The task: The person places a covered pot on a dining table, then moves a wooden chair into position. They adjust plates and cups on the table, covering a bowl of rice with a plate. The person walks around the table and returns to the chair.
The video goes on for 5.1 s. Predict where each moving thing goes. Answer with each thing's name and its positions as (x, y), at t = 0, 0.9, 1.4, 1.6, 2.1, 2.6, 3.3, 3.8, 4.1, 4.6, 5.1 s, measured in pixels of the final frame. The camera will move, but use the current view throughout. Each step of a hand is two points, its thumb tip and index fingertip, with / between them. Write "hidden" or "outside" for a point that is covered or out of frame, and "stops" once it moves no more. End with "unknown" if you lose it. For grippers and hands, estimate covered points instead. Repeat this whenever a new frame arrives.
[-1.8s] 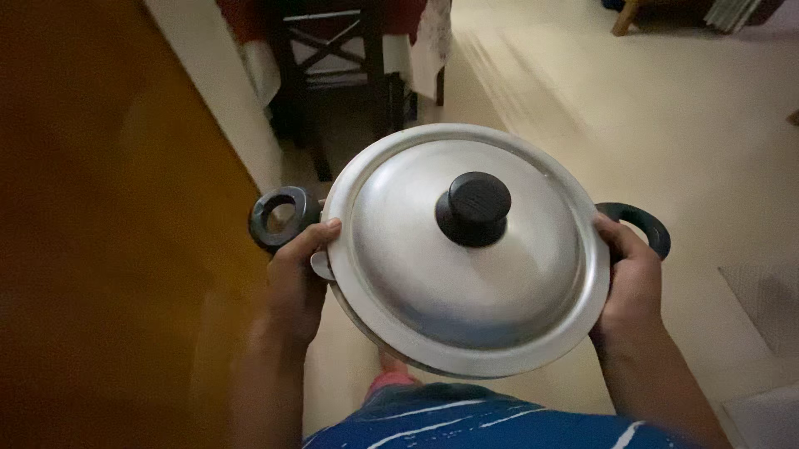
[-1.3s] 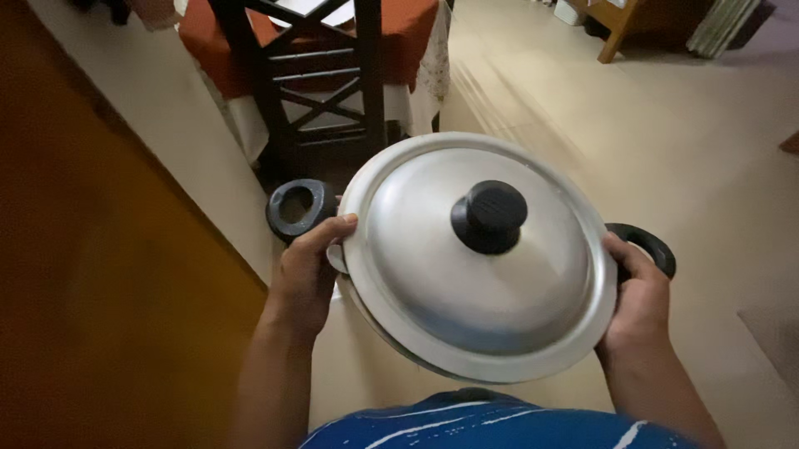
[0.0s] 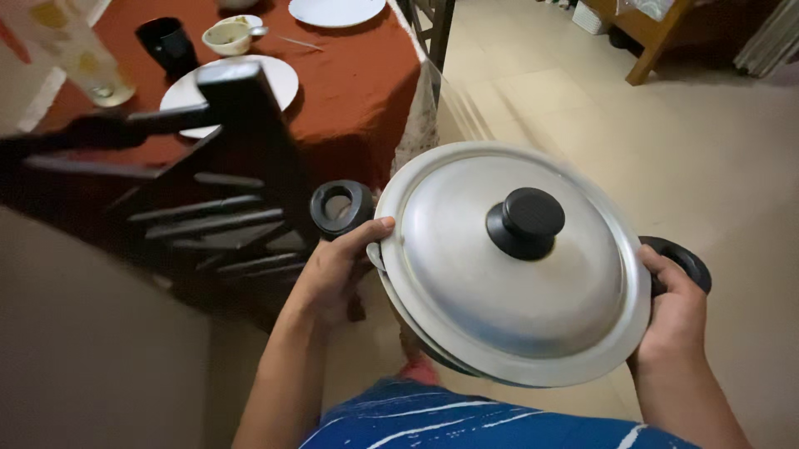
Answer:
steel pot with lid and black handles: (512, 264) (432, 109) (376, 68) (350, 47) (251, 8) outside outside (116, 21) (115, 27) (109, 23) (136, 32)
left hand: (384, 227)/(386, 220) (333, 51)/(344, 69) (295, 18)/(298, 50) outside/(276, 21) outside outside outside (52, 9)/(62, 18) (53, 12)/(62, 20) (57, 13)/(60, 37) (119, 18)/(85, 13)
right hand: (655, 250)/(632, 245) (503, 46)/(493, 53) outside/(415, 3) outside outside outside outside outside outside outside outside

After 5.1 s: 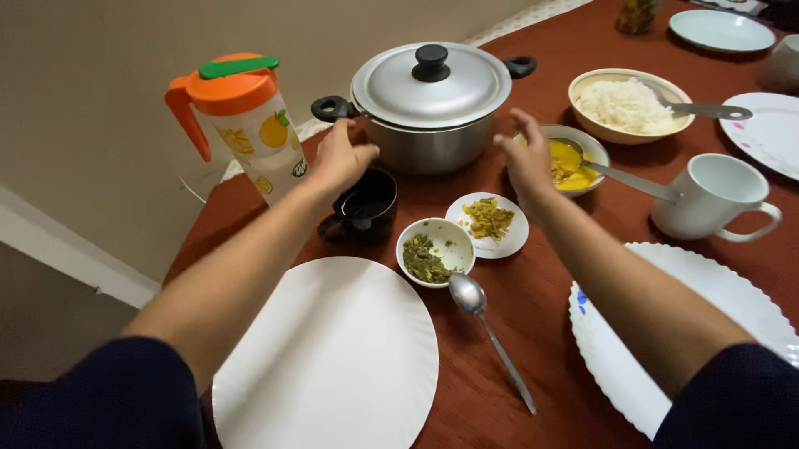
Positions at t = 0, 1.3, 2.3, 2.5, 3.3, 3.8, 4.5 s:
long metal spoon: (491, 334) (516, 387) outside stops
left hand: (375, 149)/(351, 121) (487, 446)/(481, 424) outside outside outside outside outside
right hand: (497, 140)/(510, 112) (546, 416)/outside outside outside outside outside outside

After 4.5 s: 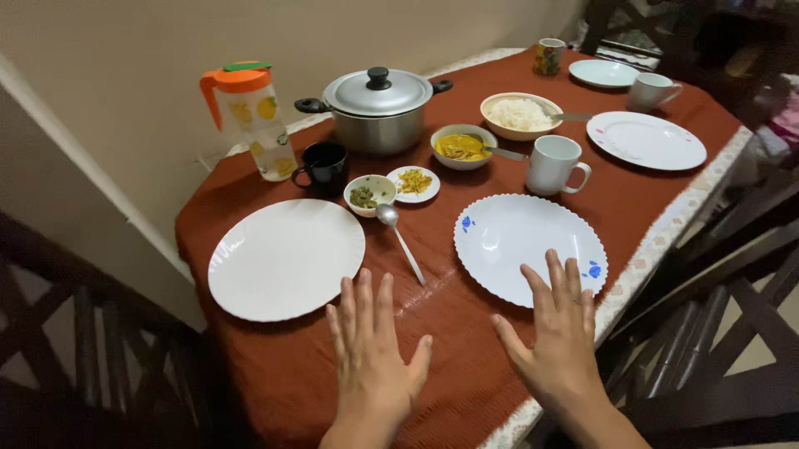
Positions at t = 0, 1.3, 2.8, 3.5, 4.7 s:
dark wooden chair: (94, 362) (141, 340) (125, 328) (112, 318) (31, 389)
left hand: (426, 338)/(383, 271) outside outside outside outside
right hand: (495, 321)/(525, 264) outside/(89, 408) outside/(3, 441) outside outside

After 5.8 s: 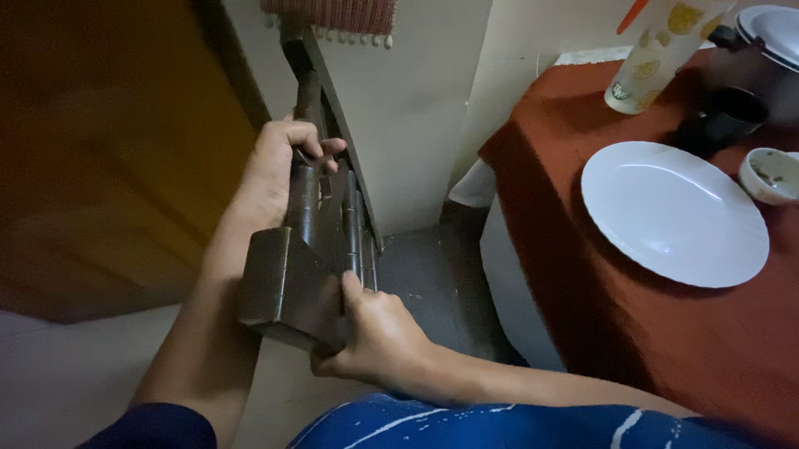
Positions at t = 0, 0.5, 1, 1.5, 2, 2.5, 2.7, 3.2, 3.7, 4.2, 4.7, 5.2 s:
dark wooden chair: (335, 224) (322, 233) (315, 226) (352, 236) stops
left hand: (314, 147)/(320, 128) (305, 159)/(312, 138) (307, 148)/(303, 137) (198, 258)/(231, 218) (399, 356)/(389, 334) (755, 394)/(721, 357) outside outside outside outside outside outside
right hand: (321, 364)/(347, 305) (312, 372)/(339, 307) (355, 381)/(357, 300) (547, 443)/(539, 389) outside outside outside outside outside outside outside outside

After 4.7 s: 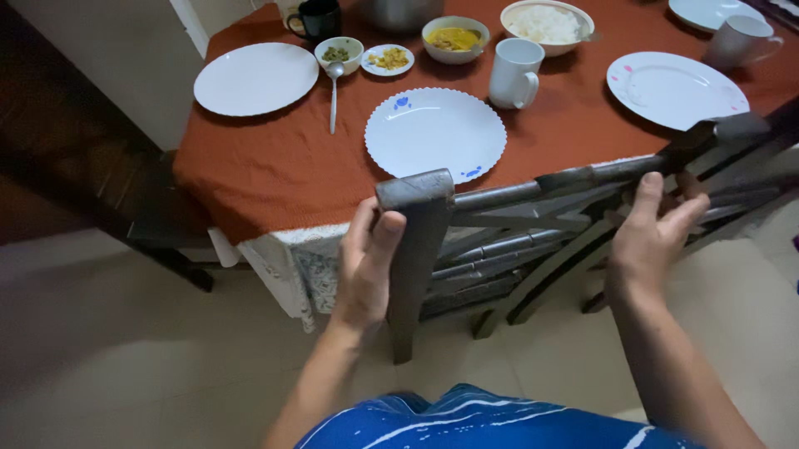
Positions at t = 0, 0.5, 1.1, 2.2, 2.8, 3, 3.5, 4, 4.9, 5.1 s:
dark wooden chair: (524, 243) (546, 235) (528, 240) (508, 244) (508, 240) (513, 241) (519, 242) (515, 254) (531, 273) (530, 276)
left hand: (389, 219)/(413, 205) (427, 221)/(436, 205) (413, 237)/(415, 233) (395, 247)/(371, 209) (387, 220)/(378, 219) (406, 228)/(391, 205) (415, 227)/(401, 226) (390, 234)/(390, 259) (429, 285)/(396, 235) (418, 291)/(397, 256)
right hand: (655, 181)/(675, 179) (752, 153)/(744, 145) (794, 150)/(691, 150) outside/(697, 141) outside/(705, 135) outside/(707, 132) outside/(731, 123) outside/(719, 148) outside/(760, 166) outside/(781, 167)

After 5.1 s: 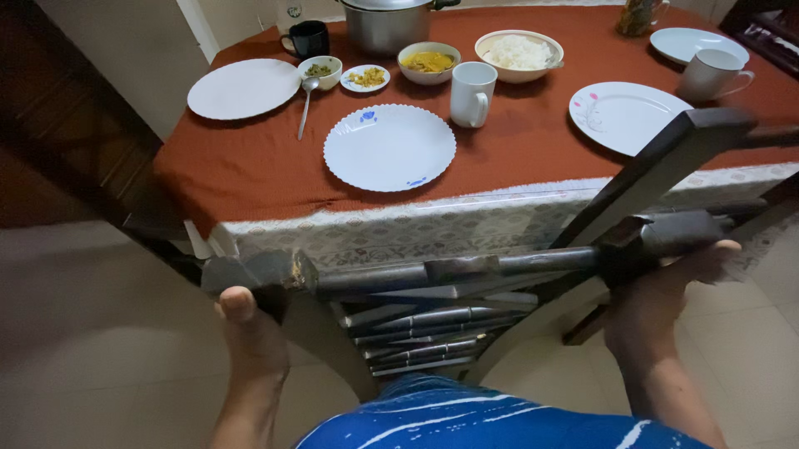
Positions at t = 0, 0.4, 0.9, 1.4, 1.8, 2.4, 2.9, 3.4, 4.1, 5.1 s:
dark wooden chair: (437, 312) (442, 316) (444, 325) (457, 325) (453, 326) (461, 340) (459, 344) (446, 357) (457, 378) (460, 415)
left hand: (236, 305)/(276, 276) (242, 306)/(279, 268) (243, 321)/(269, 270) (269, 336)/(284, 287) (268, 339)/(292, 300) (272, 347)/(307, 327) (265, 354)/(301, 321) (228, 365)/(278, 318) (234, 404)/(281, 341) outside/(275, 396)
right hand: (727, 259)/(666, 224) (748, 257)/(661, 215) (750, 284)/(688, 228) (747, 292)/(693, 216) (747, 294)/(687, 220) (749, 312)/(672, 275) (760, 324)/(675, 266) (754, 340)/(662, 258) (664, 313)/(772, 333) (667, 358)/(644, 370)

